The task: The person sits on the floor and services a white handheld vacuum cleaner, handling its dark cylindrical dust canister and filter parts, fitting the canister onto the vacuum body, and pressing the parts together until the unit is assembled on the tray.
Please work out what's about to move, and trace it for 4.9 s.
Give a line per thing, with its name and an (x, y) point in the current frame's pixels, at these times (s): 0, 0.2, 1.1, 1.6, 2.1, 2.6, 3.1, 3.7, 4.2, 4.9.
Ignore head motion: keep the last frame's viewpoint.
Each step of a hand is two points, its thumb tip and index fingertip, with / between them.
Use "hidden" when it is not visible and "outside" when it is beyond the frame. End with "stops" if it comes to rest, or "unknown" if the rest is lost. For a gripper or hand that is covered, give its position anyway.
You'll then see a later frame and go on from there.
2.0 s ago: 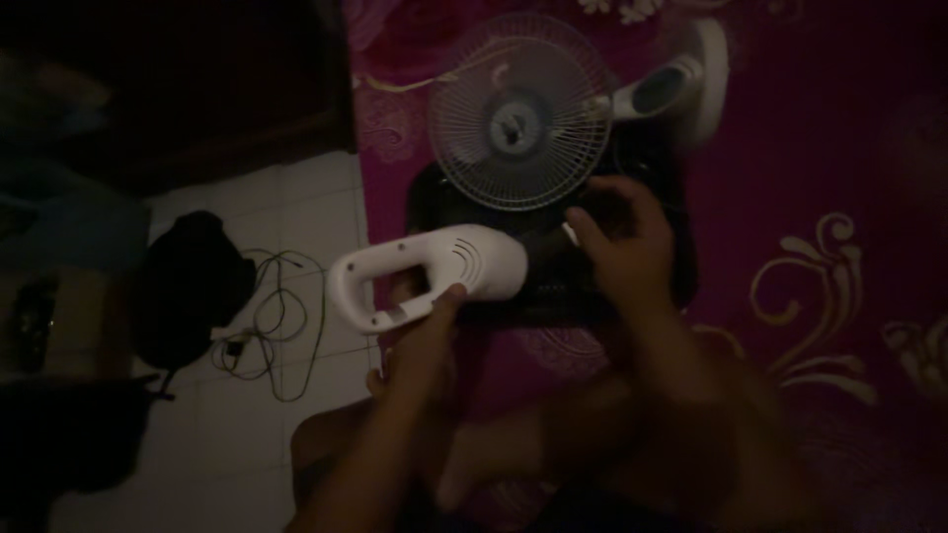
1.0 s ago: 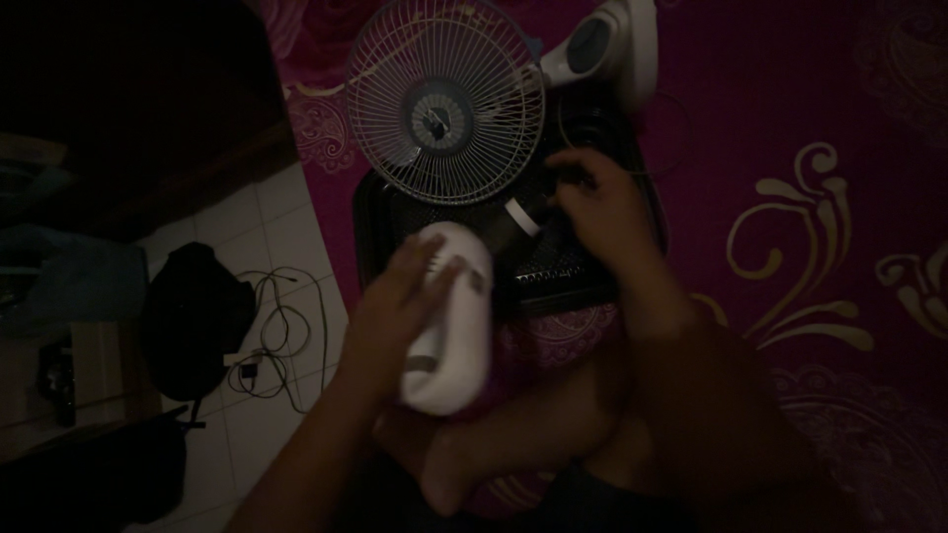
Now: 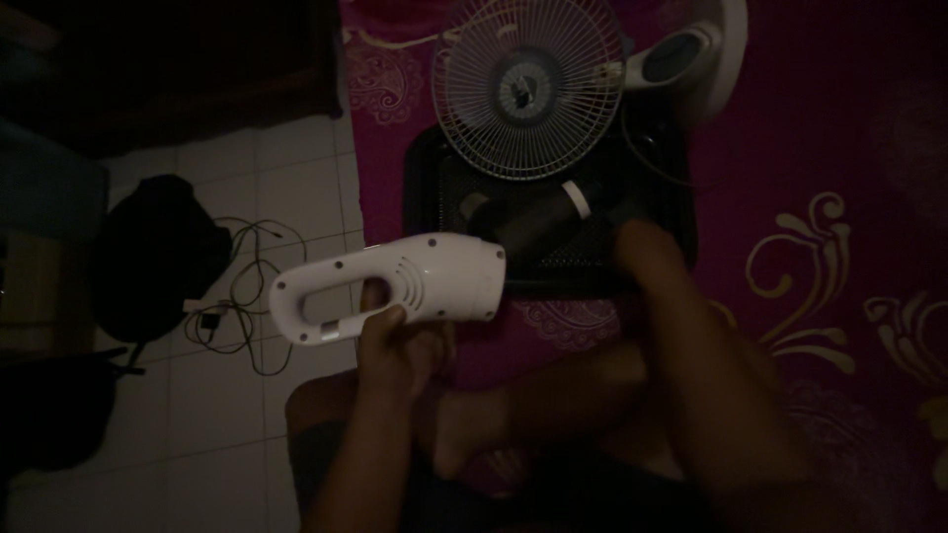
white handheld vacuum body: (397, 284) (357, 302) (373, 290) (395, 287) (414, 286) (429, 277) (434, 260) (426, 287) (425, 287) (440, 285)
black screwdriver: hidden hidden hidden hidden hidden hidden (602, 272) (598, 237) (564, 262) (571, 252)
left hand: (399, 311)/(400, 257) (362, 329)/(353, 267) (378, 307)/(380, 262) (402, 306)/(401, 263) (415, 306)/(409, 294) (427, 293)/(435, 256) (434, 273)/(444, 239) (424, 309)/(430, 256) (419, 304)/(430, 256) (433, 300)/(444, 268)
right hand: (620, 244)/(625, 242) (619, 247)/(620, 239) (613, 264)/(607, 257) (594, 258)/(603, 242) (624, 239)/(630, 234) (607, 277)/(596, 276) (589, 281)/(600, 277) (578, 254)/(568, 247) (536, 279)/(523, 267) (541, 269)/(531, 256)

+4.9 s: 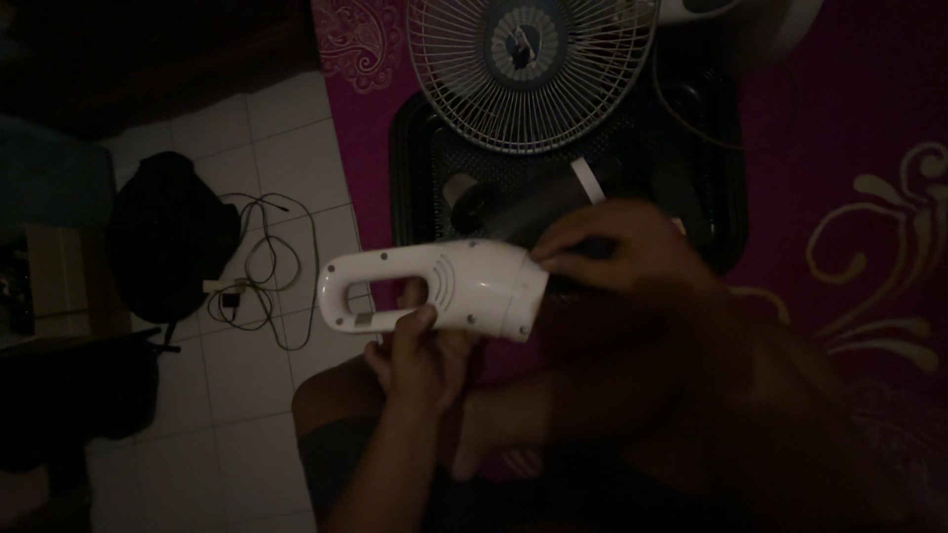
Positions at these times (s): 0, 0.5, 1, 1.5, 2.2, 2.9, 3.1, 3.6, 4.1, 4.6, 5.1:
white handheld vacuum body: (437, 287) (419, 263) (339, 313) (317, 337) (375, 321) (481, 293) (497, 303) (511, 366) (439, 362) (465, 375) (452, 372)
dark green and yellow sponge: (678, 200) (678, 200) (678, 200) (678, 191) (678, 181) (410, 409) (353, 442) (328, 476) (362, 513) outside outside
black screwdriver: (587, 249) (617, 190) (599, 215) hidden hidden hidden hidden hidden hidden hidden hidden
left hand: (427, 311)/(443, 263) (430, 279)/(403, 224) (344, 331)/(332, 289) (319, 352)/(322, 307) (375, 338)/(387, 299) (478, 325)/(455, 243) (484, 324)/(484, 248) (503, 354)/(526, 288) (424, 345)/(451, 273) (427, 301)/(460, 251) (425, 309)/(465, 261)
right hand: (550, 271)/(538, 254) (596, 211)/(600, 192) (583, 231)/(582, 218) (651, 158)/(662, 142) (651, 187)/(693, 135) (541, 316)/(504, 246) (508, 348)/(441, 337) (477, 332)/(412, 304) (502, 403)/(443, 373) (475, 349)/(448, 279) (472, 450)/(425, 435)

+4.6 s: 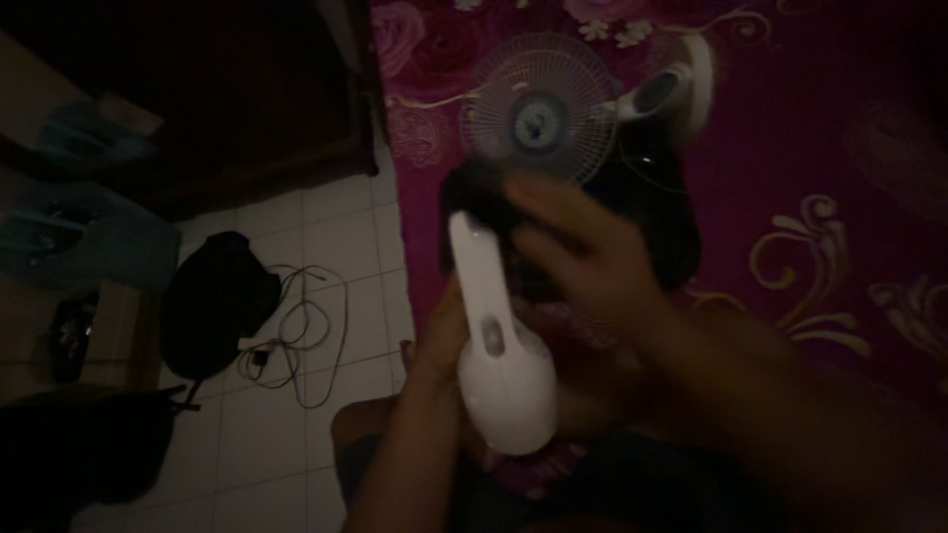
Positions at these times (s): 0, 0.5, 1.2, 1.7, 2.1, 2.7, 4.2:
white handheld vacuum body: (498, 341) (487, 340) (465, 262) (442, 290) (432, 299) (483, 282) (478, 259)
dark green and yellow sponge: (486, 195) (486, 305) (481, 321) (494, 315) (492, 311) (545, 272) (577, 242)
left hand: (474, 274)/(495, 249) (471, 283)/(498, 257) (437, 262)/(468, 228) (403, 273)/(432, 244) (398, 285)/(419, 262) (463, 273)/(495, 265) (488, 288)/(482, 268)
right hand: (522, 242)/(512, 189) (516, 330)/(490, 298) (512, 349)/(504, 320) (531, 334)/(513, 308) (526, 334)/(509, 308) (542, 305)/(561, 271) (583, 280)/(601, 226)

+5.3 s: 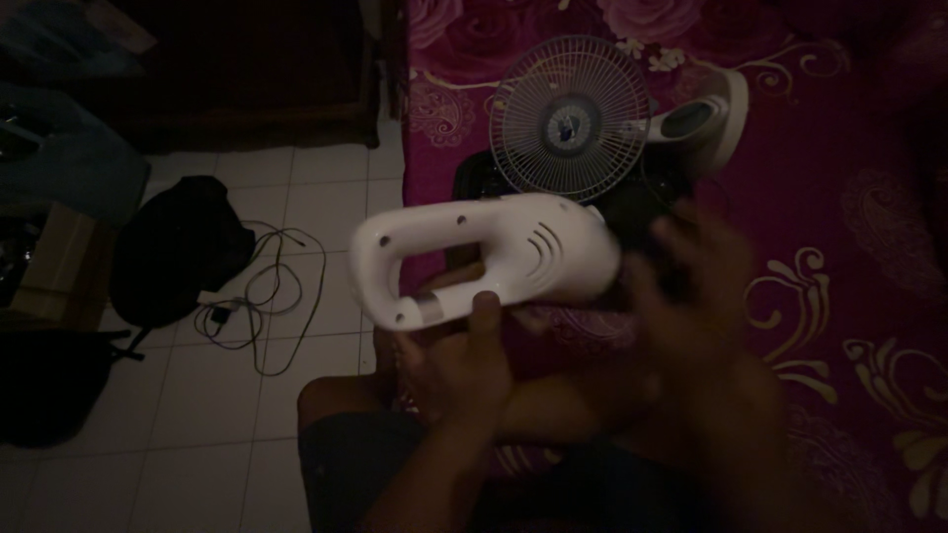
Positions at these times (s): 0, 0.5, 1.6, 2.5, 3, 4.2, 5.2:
white handheld vacuum body: (489, 259) (491, 259) (534, 320) (462, 279) (483, 300) (507, 336) (514, 315)
dark green and yellow sponge: (640, 240) (589, 235) (519, 217) (645, 235) hidden (683, 244) (683, 244)
black screwdriver: hidden hidden hidden hidden hidden (620, 317) (626, 273)
left hand: (487, 292)/(485, 313) (516, 293)/(507, 283) (498, 291)/(493, 252) (418, 252)/(457, 223) (457, 254)/(488, 228) (505, 311)/(514, 278) (528, 314)/(517, 274)
right hand: (633, 264)/(665, 228) (588, 291)/(596, 239) (550, 260)/(527, 216) (620, 254)/(642, 238) (619, 250)/(658, 209) (643, 311)/(581, 311) (674, 289)/(615, 267)

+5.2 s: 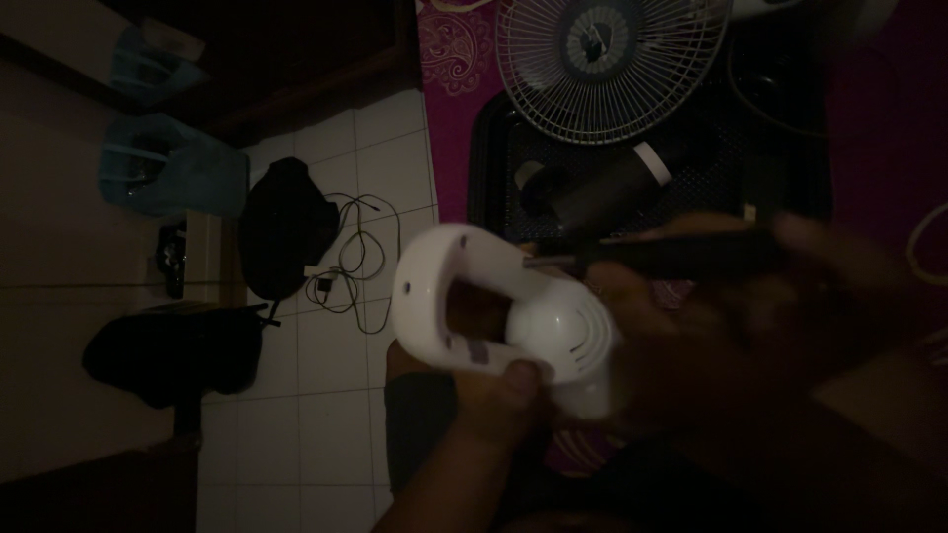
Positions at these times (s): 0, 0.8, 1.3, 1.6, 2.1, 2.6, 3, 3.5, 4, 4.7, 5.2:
white handheld vacuum body: (511, 323) (555, 333) (554, 349) (554, 336) (549, 340) stops
black screwdriver: (659, 256) (633, 198) (614, 202) (625, 197) (612, 197) (598, 195) (588, 206) (613, 208) stops
left hand: (515, 330)/(524, 261) (493, 267)/(544, 259) (495, 261)/(559, 271) (498, 256)/(567, 273) (490, 260)/(551, 271) (489, 255)/(557, 271) (490, 267)/(545, 275) (496, 256)/(564, 268) (495, 271)/(532, 269) (481, 268)/(532, 268) (486, 266)/(536, 276)
right hand: (731, 281)/(648, 244) (601, 215)/(637, 146) (626, 193)/(624, 155) (597, 197)/(615, 151) (595, 213)/(604, 161) (612, 202)/(605, 159) (601, 209)/(594, 167) (579, 219)/(593, 178) (595, 204)/(597, 168) (578, 232)/(588, 187) (592, 209)/(595, 167)

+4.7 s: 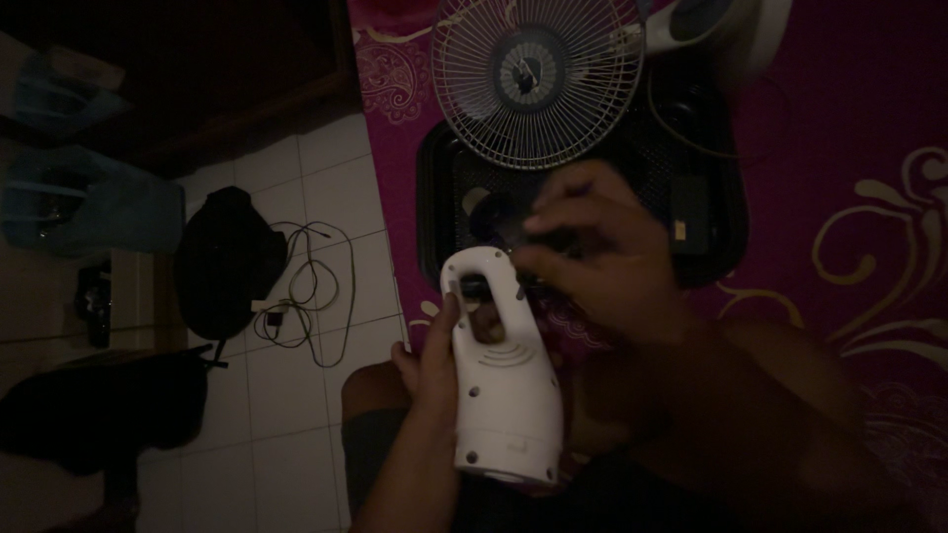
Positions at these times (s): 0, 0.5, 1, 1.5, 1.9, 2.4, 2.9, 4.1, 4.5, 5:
white handheld vacuum body: (504, 366) (502, 360) (503, 359) (503, 362) (512, 390) (512, 395) (516, 383) (516, 394) (511, 375) (515, 372)
black screwdriver: (560, 241) (561, 235) (561, 236) (643, 177) (623, 241) (624, 243) (595, 259) (589, 220) (572, 207) (574, 203)
left hand: (435, 297)/(487, 292) (440, 294)/(491, 299) (444, 294)/(504, 298) (451, 302)/(500, 299) (458, 329)/(513, 302) (463, 342)/(518, 306) (468, 337)/(508, 312) (495, 314)/(548, 321) (486, 296)/(536, 300) (480, 298)/(519, 300)
right hand: (525, 259)/(530, 216) (536, 236)/(535, 197) (530, 247)/(542, 204) (607, 188)/(632, 153) (584, 246)/(619, 202) (589, 239)/(629, 200) (555, 262)/(567, 256) (543, 215)/(579, 189) (545, 213)/(549, 176) (559, 204)/(562, 166)

